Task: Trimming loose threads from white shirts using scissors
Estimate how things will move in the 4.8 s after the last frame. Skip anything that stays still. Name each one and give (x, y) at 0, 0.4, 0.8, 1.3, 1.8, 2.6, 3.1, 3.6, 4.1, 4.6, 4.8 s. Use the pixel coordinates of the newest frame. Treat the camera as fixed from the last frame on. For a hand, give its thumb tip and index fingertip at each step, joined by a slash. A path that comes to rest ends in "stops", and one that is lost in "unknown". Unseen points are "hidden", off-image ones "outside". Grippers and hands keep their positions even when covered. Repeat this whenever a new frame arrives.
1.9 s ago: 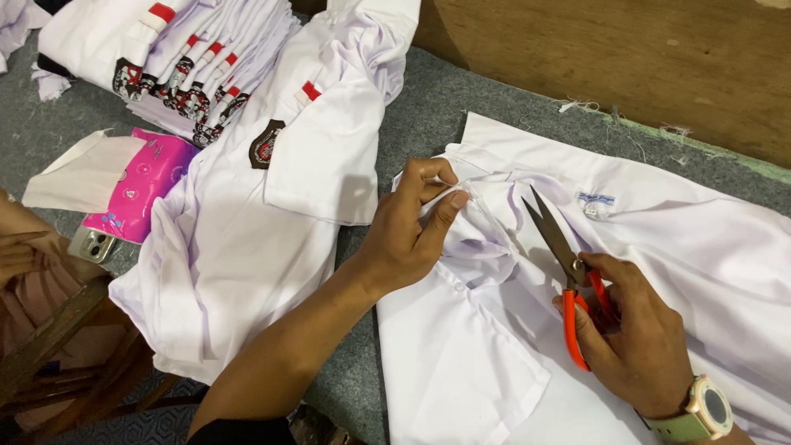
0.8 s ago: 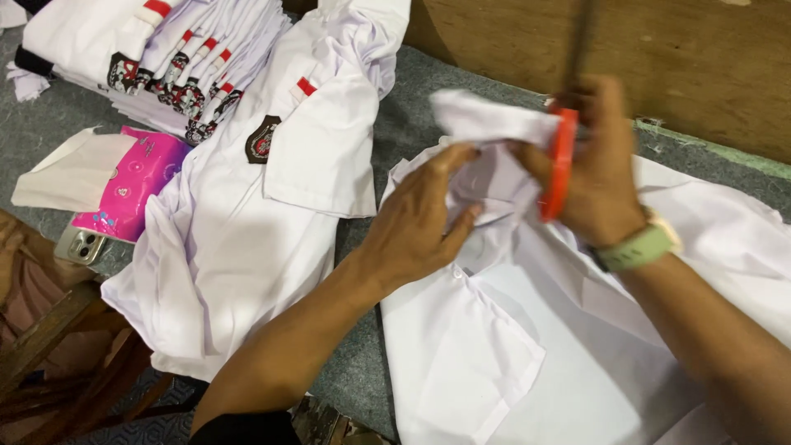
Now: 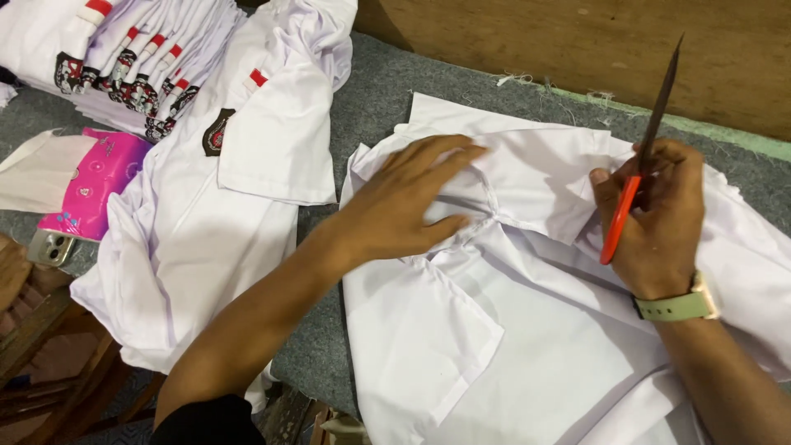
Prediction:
red-handled scissors: (640, 167) (614, 218) (563, 245) (573, 237) (576, 241) (564, 244) (563, 245) (577, 239) (579, 236) (569, 245) (574, 243)
inside-out white shirt: (556, 284) (557, 289) (545, 283) (548, 277) (546, 273) (539, 273) (538, 274) (548, 273) (548, 273) (536, 270) (537, 268)
left hand: (467, 221)/(486, 154) (508, 233)/(520, 212) (507, 222)/(518, 213) (499, 202)/(503, 198) (494, 193)/(499, 192) (501, 202)/(502, 205) (501, 203)/(502, 205) (470, 50)/(481, 50) (479, 130)/(476, 135) (480, 229)/(479, 214) (471, 232)/(479, 212)
right hand: (599, 174)/(645, 154) (587, 248)/(616, 199) (567, 270)/(571, 223) (591, 271)/(580, 223) (598, 271)/(592, 225) (589, 271)/(579, 232) (589, 267)/(579, 234) (597, 264)/(592, 225) (595, 260)/(596, 221) (590, 269)/(580, 228) (593, 266)/(586, 226)

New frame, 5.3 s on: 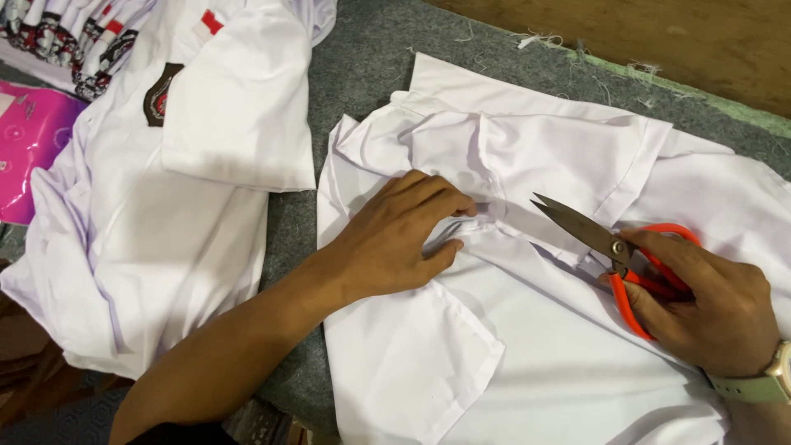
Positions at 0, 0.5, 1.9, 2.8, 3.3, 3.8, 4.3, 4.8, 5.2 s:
red-handled scissors: (617, 248) (617, 247) (753, 182) (611, 225) (636, 206) (648, 189) (680, 147) (595, 299) (621, 290)
inside-out white shirt: (544, 274) (539, 274) (571, 266) (562, 265) (554, 261) (560, 253) (561, 251) (553, 256) (552, 261)
left hand: (458, 244)/(473, 214) (407, 336)/(440, 238) (398, 342)/(440, 291) (436, 271)/(437, 172) (364, 303)/(410, 168) (413, 223)/(427, 177) (430, 191)/(439, 137) (323, 367)/(408, 235) (342, 361)/(396, 224)
right hand: (633, 279)/(635, 234) (630, 271)/(632, 229) (725, 220)/(759, 146) (611, 264)/(622, 196) (633, 248)/(644, 183) (639, 225)/(654, 168) (666, 185)/(687, 128) (600, 337)/(599, 265) (623, 331)/(627, 263)

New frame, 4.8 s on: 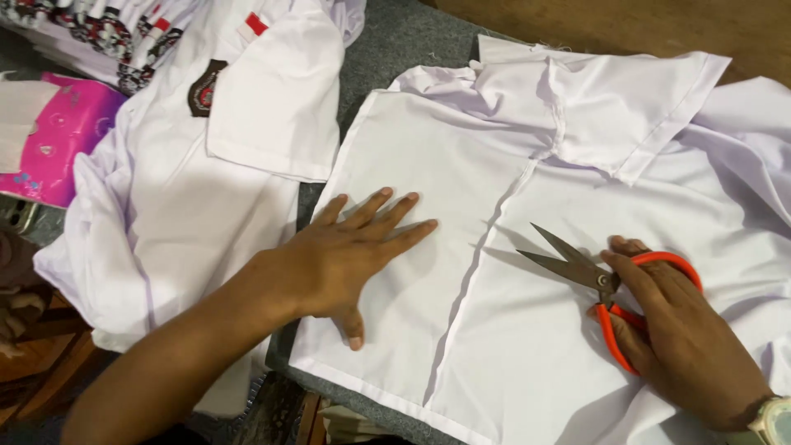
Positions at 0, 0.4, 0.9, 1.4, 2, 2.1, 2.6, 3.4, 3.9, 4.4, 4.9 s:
red-handled scissors: (604, 282) (628, 274) (547, 336) (559, 344) (591, 359) (589, 360) (592, 362) (621, 219) stops
left hand: (347, 347)/(430, 223) (367, 340)/(420, 211) (432, 289)/(443, 224) (400, 275)/(398, 210) (465, 257)/(473, 193) (457, 266)/(464, 200) (505, 143)/(501, 133) (534, 113)/(529, 120) (535, 122)/(541, 115) (537, 110)/(542, 109) (524, 92)/(531, 92)
right hand: (609, 318)/(608, 249) (631, 312)/(633, 249) (544, 371)/(543, 315) (568, 380)/(564, 319) (595, 407)/(601, 335) (597, 411)/(601, 337) (602, 409)/(603, 343) (665, 230)/(581, 229) (650, 211)/(581, 244) (662, 213)/(579, 236) (673, 221)/(580, 239)

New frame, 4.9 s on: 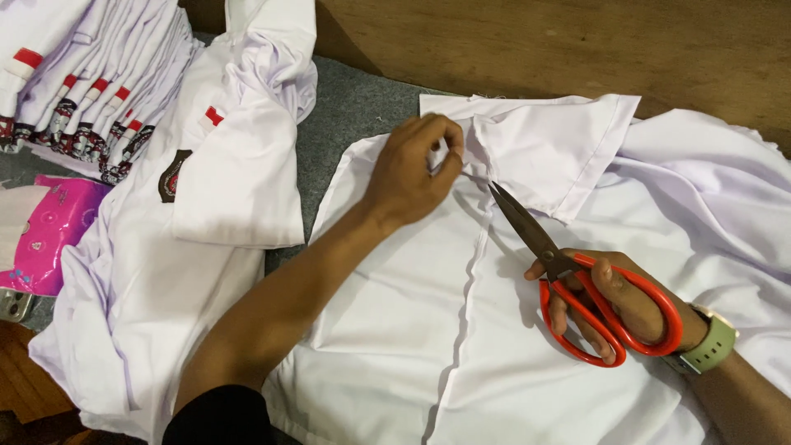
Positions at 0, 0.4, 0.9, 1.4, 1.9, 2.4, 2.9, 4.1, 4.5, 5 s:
red-handled scissors: (555, 261) (554, 261) (551, 262) (553, 264) (553, 266) (526, 264) (399, 198) stops
inside-out white shirt: (523, 282) (523, 282) (522, 283) (522, 286) (522, 290) (504, 288) (496, 281) (487, 267) stops
left hand: (453, 152)/(457, 153) (348, 71)/(350, 61) (375, 152)/(381, 148) (373, 164)/(405, 133) (384, 147)/(413, 103) (327, 190)/(331, 179) (319, 195)/(332, 189) (300, 182)/(309, 190) (295, 174)/(305, 178) (287, 176)/(306, 152)
right hand: (600, 262)/(531, 280) (604, 264)/(531, 278) (599, 266)/(531, 277) (599, 271)/(532, 280) (598, 270)/(533, 281) (527, 302)/(509, 282) (420, 221)/(413, 190) (416, 226)/(415, 188) (422, 224)/(416, 187) (414, 225)/(415, 190)

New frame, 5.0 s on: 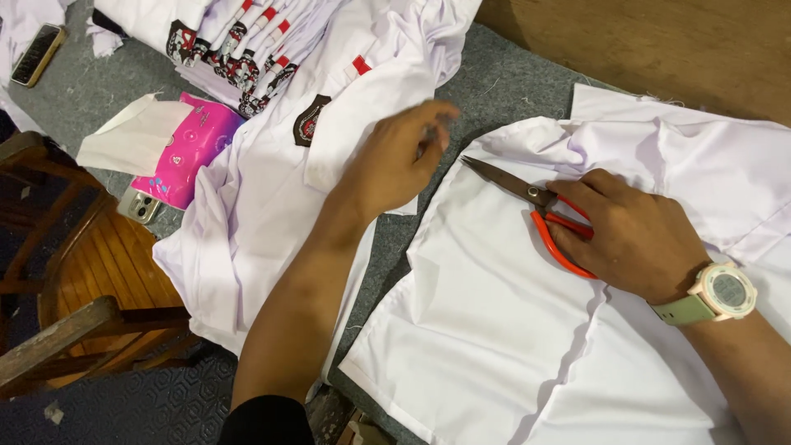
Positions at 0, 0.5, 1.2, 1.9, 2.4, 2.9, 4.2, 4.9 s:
red-handled scissors: (536, 194) (538, 193) (769, 181) outside outside outside (790, 280) (790, 283)
inside-out white shirt: (618, 287) (618, 287) (655, 311) (674, 322) (683, 336) (694, 314) (687, 306) (691, 306)
left hand: (430, 143)/(456, 121) (425, 155)/(447, 143) (479, 182)/(501, 165) (557, 349)/(562, 325) (749, 253)/(757, 244) (752, 195)/(746, 192) (750, 226)/(736, 214) (713, 208)/(744, 213)
right hand: (545, 224)/(553, 186) (554, 226)/(554, 181) (759, 222)/outside outside outside outside (764, 319)/outside (766, 321)/outside

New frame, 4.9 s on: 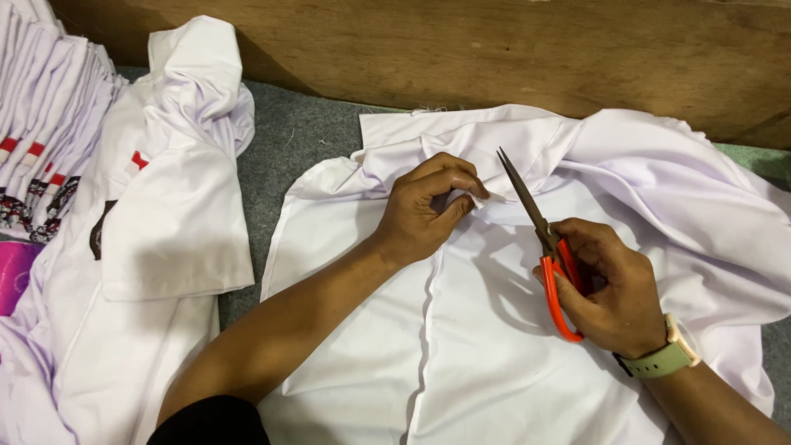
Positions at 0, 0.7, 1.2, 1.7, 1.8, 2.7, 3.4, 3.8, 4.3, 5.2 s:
left hand: (470, 196)/(483, 197) (464, 193)/(467, 181) (472, 194)/(477, 182) (475, 186)/(486, 168) (472, 187)/(481, 173) (465, 180)/(484, 171) (456, 199)/(485, 187) (454, 198)/(484, 186) (459, 193)/(481, 184) (469, 185)/(478, 211)

